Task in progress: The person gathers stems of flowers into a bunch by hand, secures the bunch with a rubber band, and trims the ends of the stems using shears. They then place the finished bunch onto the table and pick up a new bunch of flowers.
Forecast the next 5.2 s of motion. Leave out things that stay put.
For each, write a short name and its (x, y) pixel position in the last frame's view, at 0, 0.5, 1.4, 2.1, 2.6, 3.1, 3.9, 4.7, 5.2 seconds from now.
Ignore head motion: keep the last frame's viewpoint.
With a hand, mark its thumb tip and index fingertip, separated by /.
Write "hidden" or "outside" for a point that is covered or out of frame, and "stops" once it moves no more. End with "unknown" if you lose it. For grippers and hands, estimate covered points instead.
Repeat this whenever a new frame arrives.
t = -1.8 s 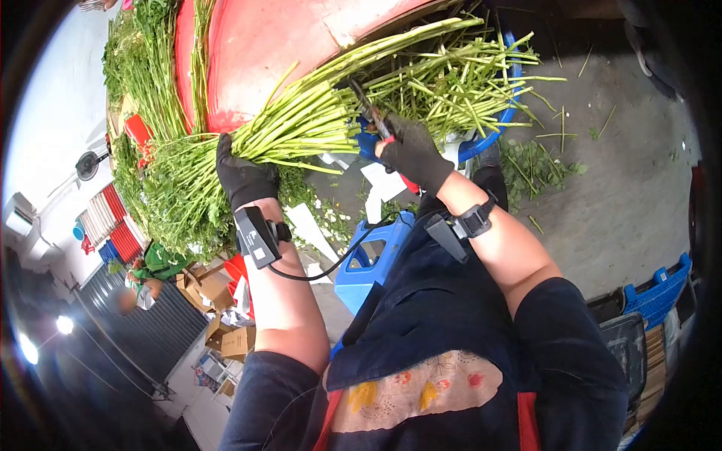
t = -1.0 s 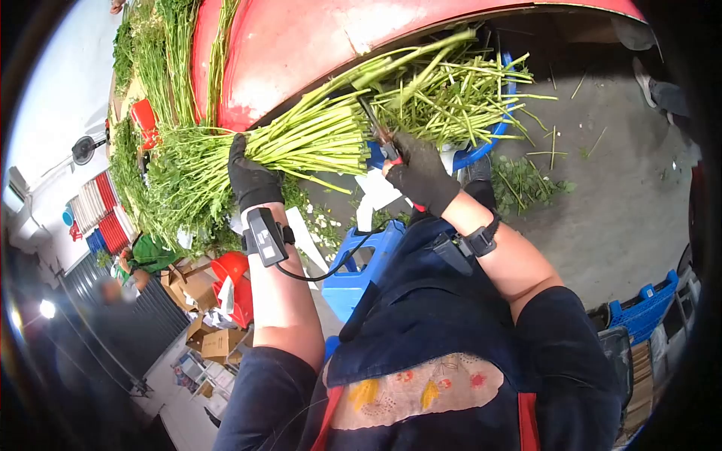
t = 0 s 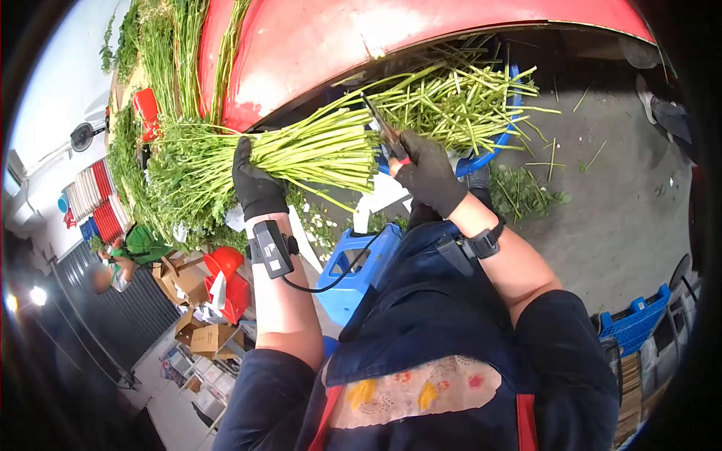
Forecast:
large bunch of green flower stems: (250, 158) (250, 162) (248, 165) (252, 162) (258, 157) (262, 154) (263, 153) (251, 163) (208, 225)
red-handled pruning shears: (391, 138) (388, 144) (388, 148) (390, 136) (423, 154) (402, 161) (404, 183) outside outside
left hand: (245, 142)/(259, 131) (241, 146)/(254, 138) (242, 149)/(254, 141) (245, 143)/(257, 133) (253, 137)/(259, 130) (249, 143)/(255, 136) (248, 144)/(248, 138) (239, 159)/(245, 145) (269, 198)/(274, 169)
right hand: (393, 168)/(388, 141) (382, 159)/(372, 113) (376, 151)/(366, 121) (384, 153)/(380, 123) (407, 171)/(412, 149) (363, 182)/(381, 145) (359, 209)/(378, 181) (391, 11)/outside (361, 213)/(288, 115)

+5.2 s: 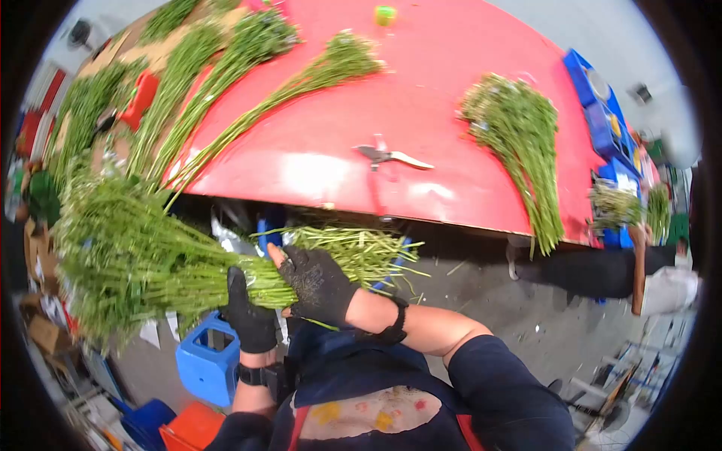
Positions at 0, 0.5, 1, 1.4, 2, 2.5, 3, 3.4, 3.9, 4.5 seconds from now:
large bunch of green flower stems: (180, 271) (503, 101) (541, 154) stops
slim bunch of white daisies: hidden hidden hidden hidden (145, 140) (145, 140) (148, 127) (146, 122) (80, 114) (78, 126)
left hand: (237, 279)/(242, 261) (571, 240)/(559, 222) (486, 261)/(470, 236) (308, 357)/(297, 345) (169, 377)/(168, 367) (108, 337)/(109, 329) (79, 249)/(83, 245) (84, 201)/(90, 197) (71, 182)/(78, 179) (57, 144)/(62, 141)
right hand: (288, 311)/(276, 244) (528, 267)/(562, 221) (552, 223)/(564, 205) (536, 232)/(543, 224) (184, 289)/(190, 289) (113, 172)/(112, 178) (135, 138)/(145, 139) (134, 126)/(140, 128) (73, 125)/(76, 132) (65, 172)/(70, 169)

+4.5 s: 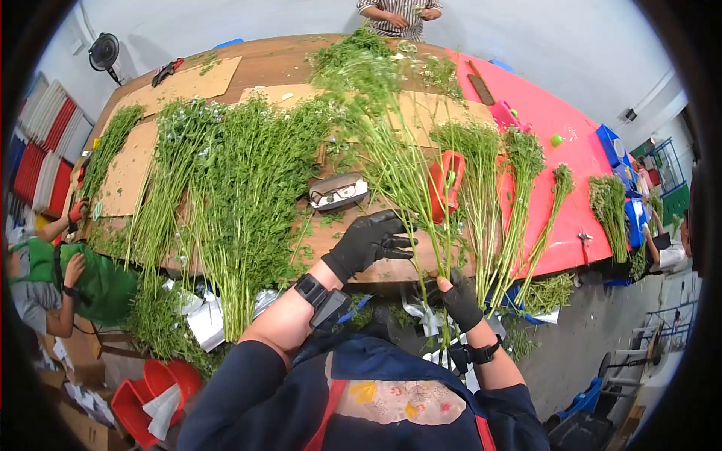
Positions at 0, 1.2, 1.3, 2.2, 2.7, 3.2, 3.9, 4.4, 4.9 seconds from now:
slim bunch of white daisies: (412, 197) (374, 205) (360, 211) (389, 212) (397, 212) (305, 206) (147, 289) (136, 336) (162, 362)
left hand: (392, 225)/(405, 219) (377, 200)/(391, 195) (366, 211)/(377, 205) (408, 212)/(411, 206) (438, 237)/(435, 217) (339, 272)/(341, 244) (172, 312)/(164, 294) (136, 331)/(139, 326) (151, 358)/(153, 356)
right hand: (438, 279)/(434, 272) (409, 273)/(406, 277) (409, 275)/(405, 281) (498, 231)/(498, 232) (442, 284)/(439, 277) (353, 304)/(350, 290) (221, 336)/(221, 323) (169, 283)/(173, 281) (163, 200)/(179, 194)

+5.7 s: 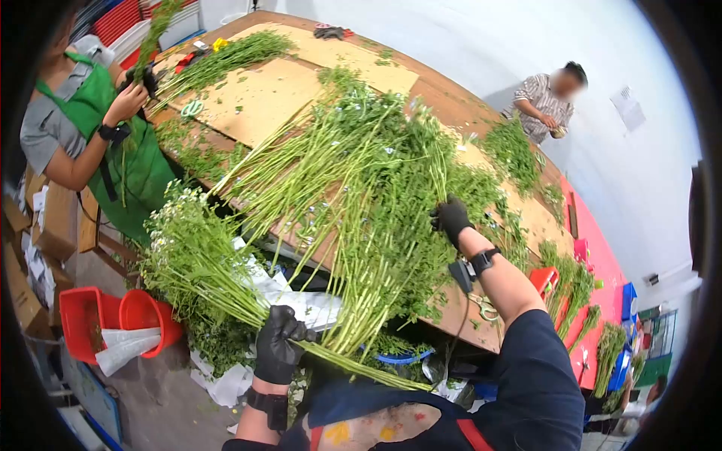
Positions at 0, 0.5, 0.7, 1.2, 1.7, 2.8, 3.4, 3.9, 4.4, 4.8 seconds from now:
slim bunch of white daisies: (259, 316) (352, 323) (383, 322) (413, 320) (431, 327) (391, 344) (418, 324) (441, 273) (430, 270) (458, 317)
leafy stem with pale blue flowers: (438, 180) (526, 274) (545, 279) (620, 259) (521, 244) (498, 258) (496, 271) (560, 232) (597, 240) (530, 291)
left hand: (270, 309)/(289, 315) (368, 317)/(381, 324) (405, 327)/(416, 327) (445, 337)/(457, 335) (464, 355)/(471, 350) (414, 350)/(424, 349) (437, 332)/(443, 328) (452, 261)/(454, 252) (445, 264)/(447, 257) (482, 330)/(485, 319)
right hand: (437, 203)/(436, 199) (522, 284)/(520, 280) (550, 300)/(552, 290) (637, 305)/(636, 300) (529, 258)/(528, 255) (511, 277)/(514, 273) (507, 293)/(504, 292) (589, 251)/(591, 247) (609, 271)/(609, 272) (529, 321)/(533, 316)

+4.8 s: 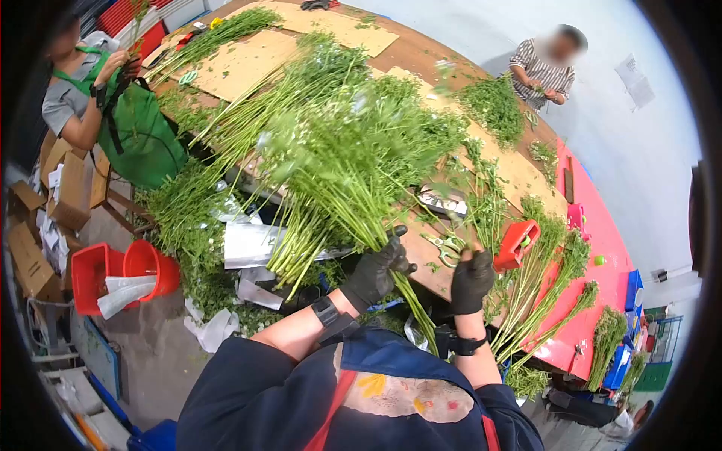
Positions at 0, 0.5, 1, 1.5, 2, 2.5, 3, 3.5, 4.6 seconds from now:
slim bunch of white daisies: (367, 225) (335, 242) (336, 238) (335, 238) (301, 238) (299, 224) (305, 231) (306, 226) (386, 191)
leafy stem with pale blue flowers: (465, 214) (409, 227) (368, 244) (342, 232) hidden hidden hidden hidden hidden
leafy stem with pale blue flowers: hidden hidden hidden hidden (369, 198) (351, 228) (411, 195) (405, 179) hidden
left hand: (393, 242)/(405, 236) (352, 250)/(364, 251) (357, 255)/(376, 245) (356, 251)/(371, 250) (321, 247)/(333, 246) (314, 237)/(330, 238) (324, 239)/(336, 241) (324, 235)/(334, 238) (384, 215)/(386, 217)
right hand: (467, 251)/(470, 244) (420, 269)/(414, 264) (392, 288)/(389, 283) (375, 270)/(377, 260) (369, 222)/(376, 221) (375, 279)/(374, 270) (436, 225)/(439, 219) (433, 229)/(435, 224) (399, 270)/(407, 259)

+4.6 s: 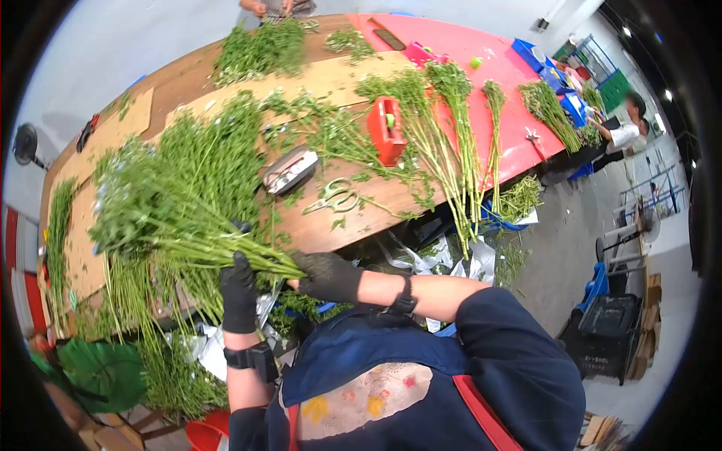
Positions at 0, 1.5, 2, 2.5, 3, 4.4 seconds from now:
slim bunch of white daisies: (220, 242) (375, 172) (377, 161) (376, 169) (360, 171) (445, 176)
left hand: (241, 258)/(248, 252) (411, 169)/(400, 164) (417, 163)/(403, 165) (417, 166)/(410, 162) (398, 163)/(384, 161) (459, 178)/(443, 199)
right hand: (293, 286)/(292, 267) (407, 141)/(409, 143) (414, 164)/(410, 163) (413, 154)/(404, 150) (394, 167)/(392, 172) (440, 200)/(443, 186)

